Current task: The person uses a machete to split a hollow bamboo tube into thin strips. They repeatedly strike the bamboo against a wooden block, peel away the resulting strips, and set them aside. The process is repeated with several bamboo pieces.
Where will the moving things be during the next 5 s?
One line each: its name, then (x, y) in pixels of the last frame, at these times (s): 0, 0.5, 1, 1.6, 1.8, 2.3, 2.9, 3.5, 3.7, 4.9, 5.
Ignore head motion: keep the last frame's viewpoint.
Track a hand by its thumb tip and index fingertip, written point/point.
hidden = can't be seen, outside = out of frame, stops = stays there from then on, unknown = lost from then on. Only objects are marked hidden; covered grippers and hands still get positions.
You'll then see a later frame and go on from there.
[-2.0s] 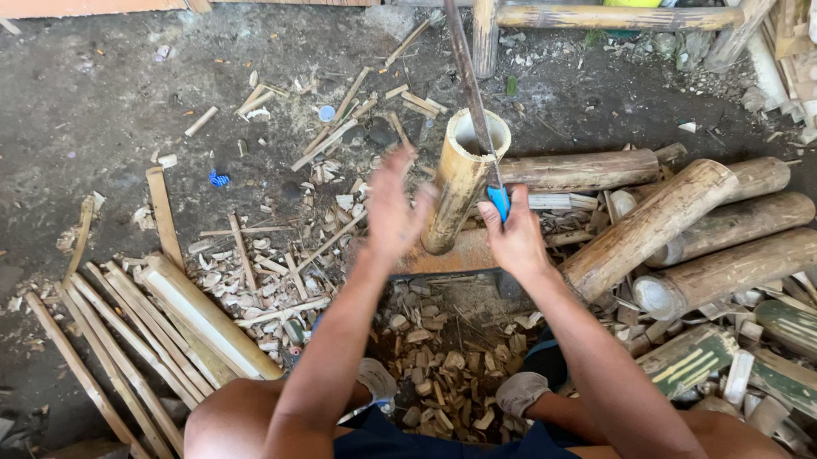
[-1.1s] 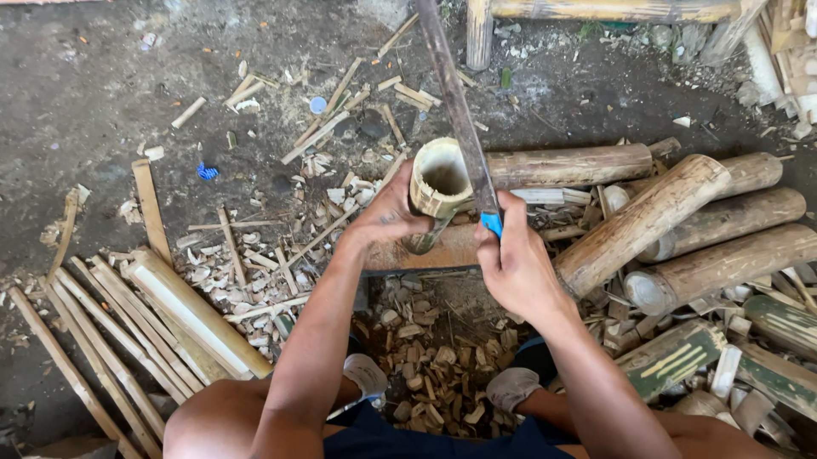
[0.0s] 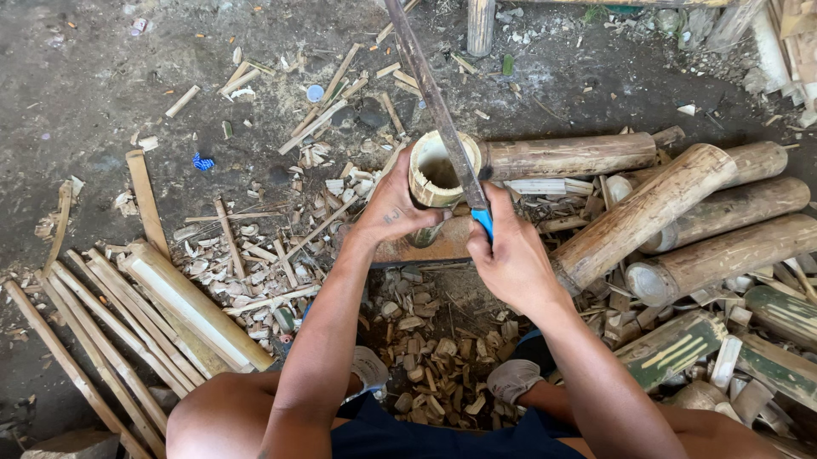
machete with blue handle: (444, 125) (456, 121) (453, 110) (500, 112) (479, 109) (459, 155) (450, 145) (442, 134) (499, 101) (473, 156) (490, 152)
pale bamboo piece: (439, 184) (449, 182) (447, 168) (473, 167) (465, 153) (444, 175) (437, 201) (437, 200) (442, 151) (471, 177) (461, 184)
left hand: (449, 220)/(422, 139) (469, 217)/(429, 138) (461, 217)/(412, 139) (496, 182)/(449, 127) (486, 181)/(433, 130) (462, 205)/(411, 142) (434, 237)/(422, 158) (466, 223)/(429, 147) (457, 208)/(413, 138) (498, 204)/(436, 146) (483, 216)/(437, 142)
right hand: (481, 231)/(483, 186) (481, 201)/(488, 188) (475, 204)/(484, 190) (510, 204)/(512, 202) (499, 190)/(505, 187) (479, 248)/(497, 196) (487, 250)/(490, 207) (491, 224)/(494, 214) (514, 209)/(524, 188) (509, 249)/(523, 212) (511, 256)/(526, 204)

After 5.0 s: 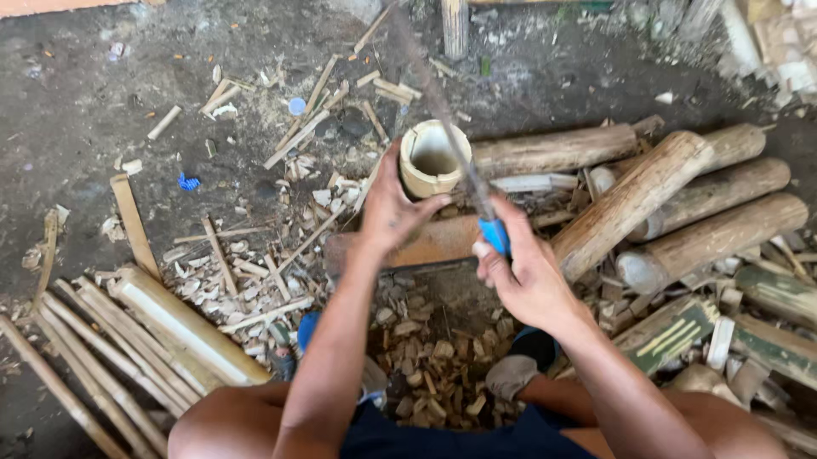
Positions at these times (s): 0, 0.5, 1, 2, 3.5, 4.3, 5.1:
machete with blue handle: (453, 138) (355, 153) (369, 138) (398, 103) (346, 149) (343, 106) (423, 105)
pale bamboo piece: (431, 172) (415, 191) (418, 189) (423, 164) (406, 193) (404, 157) (427, 151)
left hand: (456, 203)/(405, 132) (418, 234)/(399, 149) (417, 232)/(408, 146) (444, 206)/(388, 124) (396, 231)/(396, 156) (426, 213)/(387, 143) (439, 178)/(391, 128)
right hand: (481, 241)/(494, 188) (456, 240)/(455, 198) (459, 242)/(457, 200) (455, 199)/(460, 188) (447, 251)/(445, 207) (461, 204)/(470, 197) (459, 186)/(466, 192)

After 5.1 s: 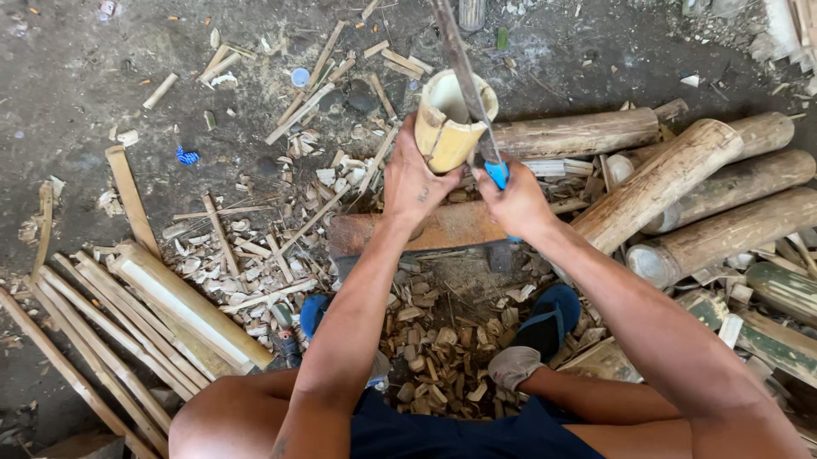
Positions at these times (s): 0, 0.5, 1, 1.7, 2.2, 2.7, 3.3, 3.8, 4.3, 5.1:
machete with blue handle: (470, 96) (486, 177) (415, 256) stops
pale bamboo piece: (447, 138) (404, 152) (416, 157) (398, 188) (372, 188) (406, 184) (343, 158) (355, 184) (417, 209) (332, 169)
bunch of bamboo slats: hidden hidden hidden (435, 204) (440, 259) (445, 153) (493, 231) (492, 232) (431, 229) (459, 263)
left hand: (458, 167)/(410, 111) (438, 172)/(367, 125) (415, 164)/(368, 111) (450, 113)/(436, 121) (370, 117)/(361, 123) (438, 122)/(437, 118) (293, 94)/(310, 99) (314, 122)/(321, 137) (436, 183)/(449, 164) (259, 78)/(286, 101)
right hand: (479, 176)/(485, 182) (465, 218)/(470, 220) (439, 206)/(474, 146) (411, 208)/(440, 197) (440, 275)/(442, 251) (415, 160)/(434, 138) (560, 207)/(579, 208) (560, 188)/(577, 197) (421, 204)/(436, 184) (477, 215)/(505, 204)

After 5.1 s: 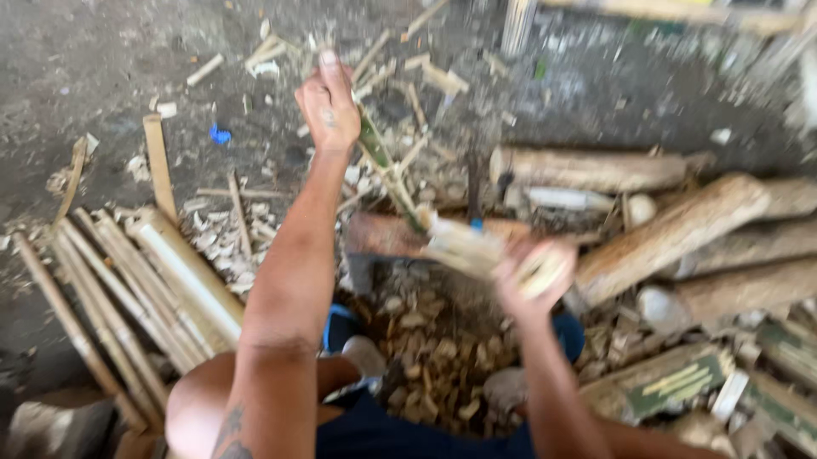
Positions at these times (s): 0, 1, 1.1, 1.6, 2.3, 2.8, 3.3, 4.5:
machete with blue handle: (490, 207) (490, 207) (490, 207) (490, 207) (490, 207) (490, 207) (490, 207) (528, 110)
pale bamboo piece: (380, 156) (449, 197) (446, 200) (459, 202) (371, 155) (117, 174) (340, 151) (469, 179)
bunch of bamboo slats: (492, 259) (469, 227) (466, 228) (480, 227) (468, 277) (504, 234) (332, 268) (355, 212)
left hand: (329, 62)/(348, 87) (433, 124)/(466, 136) (430, 120)/(464, 142) (451, 122)/(467, 149) (359, 64)/(383, 93) outside (359, 131)/(341, 114) (496, 196)/(484, 141)
right hand: (515, 214)/(544, 207) (454, 202)/(474, 172) (454, 202)/(474, 175) (469, 199)/(492, 171) (514, 206)/(540, 195) (624, 194)/(622, 191) (369, 153)/(370, 156) (516, 246)/(527, 203)

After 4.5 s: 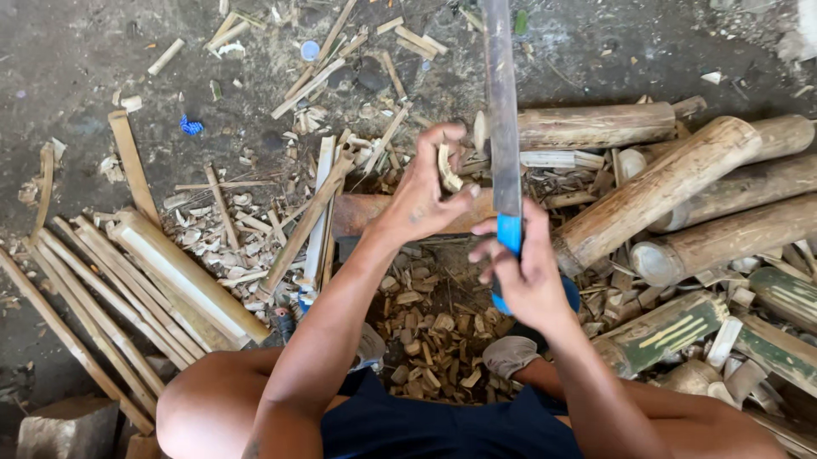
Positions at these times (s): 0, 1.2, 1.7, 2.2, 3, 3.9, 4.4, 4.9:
machete with blue handle: (504, 140) (449, 130) (462, 102) (469, 106) (454, 184) (427, 183) (446, 217) (419, 156)
pale bamboo piece: (447, 172) (467, 192) (484, 174) (464, 154) (460, 151) (403, 127) (397, 126) (391, 125)
thin bamboo strip: hidden hidden hidden hidden (467, 84) (519, 122) (478, 80) (458, 78)
thin bamboo strip: hidden hidden hidden hidden (501, 89) (528, 143) (495, 104) (506, 123)
left hand: (478, 187)/(460, 130) (485, 212)/(465, 154) (490, 202)/(467, 142) outside/(380, 3) (382, 97)/(373, 122) (396, 95)/(400, 88) (437, 86)/(422, 49) (369, 86)/(346, 40)
right hand: (502, 241)/(510, 194) (508, 250)/(514, 221) (519, 230)/(525, 218) (521, 203)/(526, 190) (496, 219)/(494, 211) (426, 230)/(431, 228) (448, 218)/(456, 200) (442, 213)/(443, 212)

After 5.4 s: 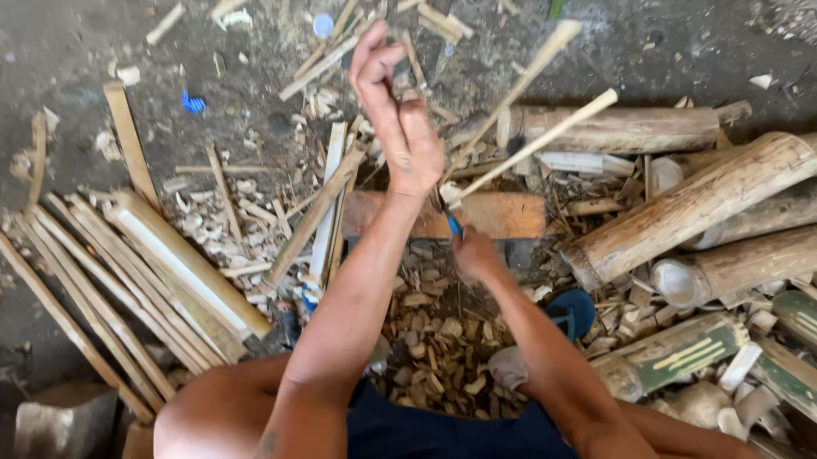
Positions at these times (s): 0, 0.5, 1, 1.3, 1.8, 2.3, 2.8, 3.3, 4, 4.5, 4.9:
machete with blue handle: (444, 204) (449, 209) (453, 195) (441, 149) (455, 195) (458, 201) (440, 164) (439, 165) (454, 195) (460, 209) (463, 200)
pale bamboo piece: (426, 123) (438, 114) (400, 145) (421, 163) (424, 170) (423, 168) (426, 165) (428, 156) (439, 173) (429, 183) (423, 162)
thin bamboo strip: (513, 96) (536, 80) (579, 111) stops
thin bamboo strip: (534, 144) (589, 107) (592, 135) stops
left hand: (419, 97)/(408, 47) (437, 82)/(433, 49) (378, 92)/(369, 80) (421, 124)/(409, 120) (421, 123)/(410, 120) (401, 116)/(396, 113) (422, 118)/(402, 109) (418, 112)/(400, 117) (416, 131)/(413, 121) (439, 174)/(439, 158) (423, 126)/(424, 106)
right hand: (454, 231)/(462, 233) (454, 228)/(463, 231) (472, 241)/(475, 247) (477, 247)/(461, 255) (475, 238)/(473, 253) (469, 245)/(467, 248) (467, 243)/(458, 255) (457, 242)/(452, 240) (474, 248)/(467, 258) (477, 245)/(469, 262) (471, 243)/(469, 254)

